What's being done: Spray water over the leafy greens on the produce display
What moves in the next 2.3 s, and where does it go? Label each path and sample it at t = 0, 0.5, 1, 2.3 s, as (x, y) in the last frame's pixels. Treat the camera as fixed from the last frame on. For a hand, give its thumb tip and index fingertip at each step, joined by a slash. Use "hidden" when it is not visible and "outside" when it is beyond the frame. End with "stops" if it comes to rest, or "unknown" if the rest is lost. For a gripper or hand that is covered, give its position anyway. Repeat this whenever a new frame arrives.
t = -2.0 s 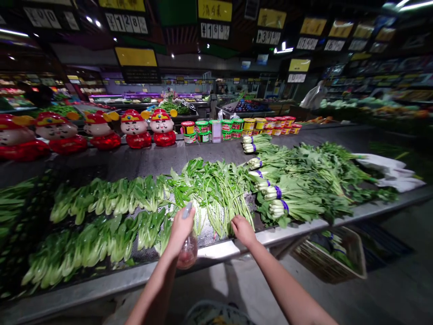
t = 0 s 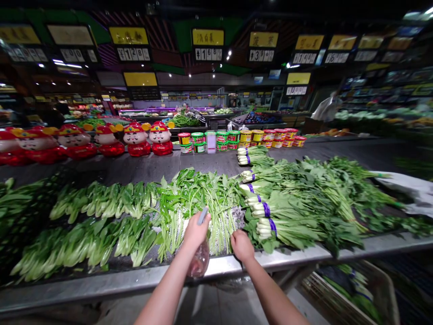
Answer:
clear pink spray bottle: (200, 252) (204, 252) (203, 258) (199, 285)
left hand: (210, 213)/(210, 216) (217, 215)/(217, 218) (217, 218)/(216, 226) (216, 243)/(213, 252)
right hand: (233, 234)/(233, 240) (234, 235)/(233, 233) (235, 235)/(232, 232) (238, 236)/(235, 228)

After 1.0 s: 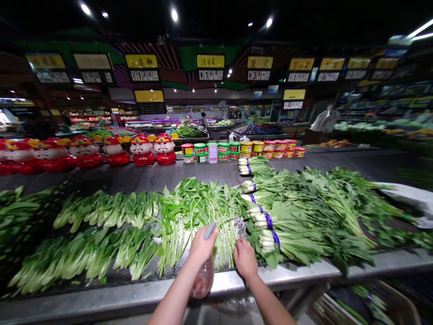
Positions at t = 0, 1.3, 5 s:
clear pink spray bottle: (204, 270) (200, 301) outside
left hand: (219, 228)/(218, 237) (217, 255)/(215, 265) (137, 272)/(143, 276)
right hand: (238, 248)/(235, 244) (241, 248)/(237, 241) (192, 252)/(191, 245)

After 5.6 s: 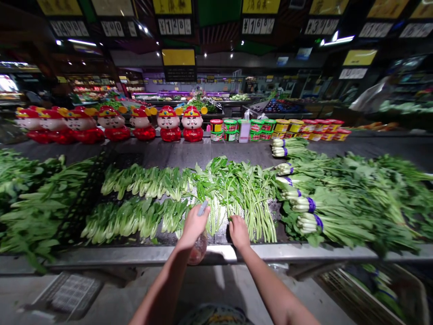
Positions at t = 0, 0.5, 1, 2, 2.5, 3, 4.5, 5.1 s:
clear pink spray bottle: (199, 243) (188, 238) (171, 249) (138, 285) (119, 306) (105, 295) (68, 299) (50, 302)
left hand: (209, 207)/(210, 209) (196, 203)/(197, 207) (181, 210)/(182, 217) unknown
right hand: (232, 222)/(229, 218) (233, 222)/(230, 218) (232, 222)/(230, 218) (207, 223)/(208, 219) (207, 225)/(209, 220) (206, 225)/(208, 220) (178, 227)/(180, 225) (179, 229)/(179, 226)

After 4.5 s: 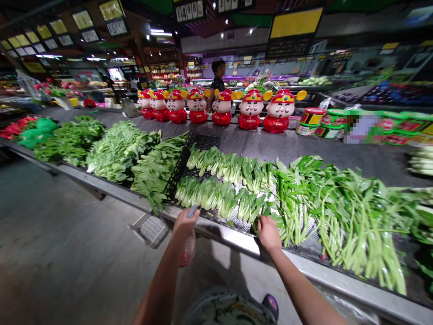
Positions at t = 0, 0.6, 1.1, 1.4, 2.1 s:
clear pink spray bottle: (187, 246) (175, 241) (172, 245) (175, 241) (186, 199)
left hand: (198, 210)/(198, 215) (183, 206)/(183, 212) (181, 211)/(181, 214) (184, 208)/(184, 212) (192, 170)/(192, 173)

